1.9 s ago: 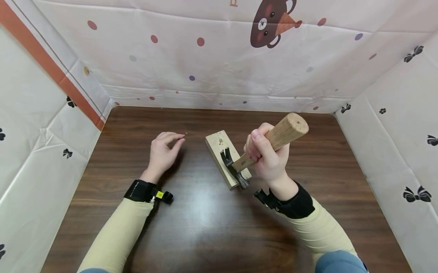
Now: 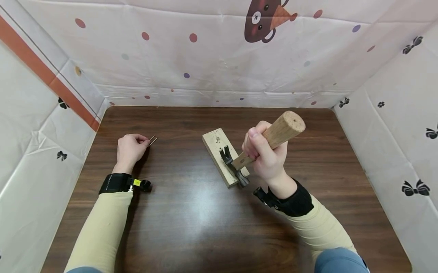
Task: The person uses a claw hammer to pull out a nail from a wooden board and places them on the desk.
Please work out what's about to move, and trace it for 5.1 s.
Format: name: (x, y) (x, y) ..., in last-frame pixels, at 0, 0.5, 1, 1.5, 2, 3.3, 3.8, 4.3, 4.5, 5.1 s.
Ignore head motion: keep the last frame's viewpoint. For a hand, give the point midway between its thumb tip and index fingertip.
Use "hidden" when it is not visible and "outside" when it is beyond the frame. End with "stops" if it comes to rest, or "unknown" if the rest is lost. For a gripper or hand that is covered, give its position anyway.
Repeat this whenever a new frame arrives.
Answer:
claw hammer with wooden handle: (253, 152) (252, 152) (255, 150) (248, 139) (233, 129) (220, 115) (226, 117) (227, 119) (227, 119) (238, 127)
left hand: (147, 141) (146, 141) (142, 139) (158, 125) (208, 131) (212, 133) stops
right hand: (255, 137) (255, 136) (256, 133) (239, 112) (222, 96) (204, 82) (213, 87) (214, 88) (214, 88) (232, 105)

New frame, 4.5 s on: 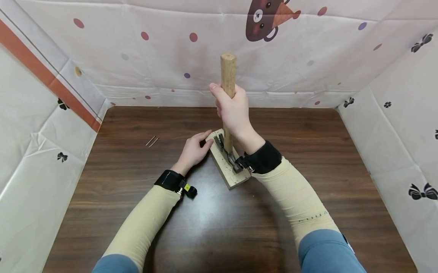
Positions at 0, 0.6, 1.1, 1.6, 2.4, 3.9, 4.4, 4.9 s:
claw hammer with wooden handle: (228, 120) (239, 129) (246, 132) (253, 147) stops
thin metal nail: (217, 142) (217, 142) (225, 141) (225, 143) (223, 141) (165, 131) (152, 138) (153, 138)
right hand: (214, 89) (233, 106) (248, 108) (254, 130) (258, 130) (259, 131) stops

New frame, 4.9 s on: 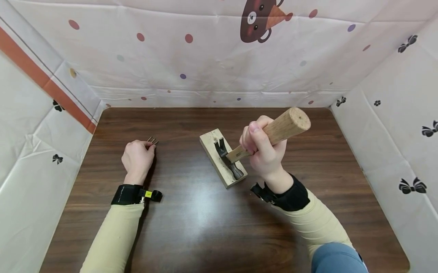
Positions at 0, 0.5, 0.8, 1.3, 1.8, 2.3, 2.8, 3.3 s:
claw hammer with wooden handle: (250, 147) (249, 147) (250, 146) (253, 144) (265, 143) (289, 141) (282, 151) (280, 151)
left hand: (152, 145) (151, 145) (151, 145) (153, 142) (159, 134) (154, 132) stops

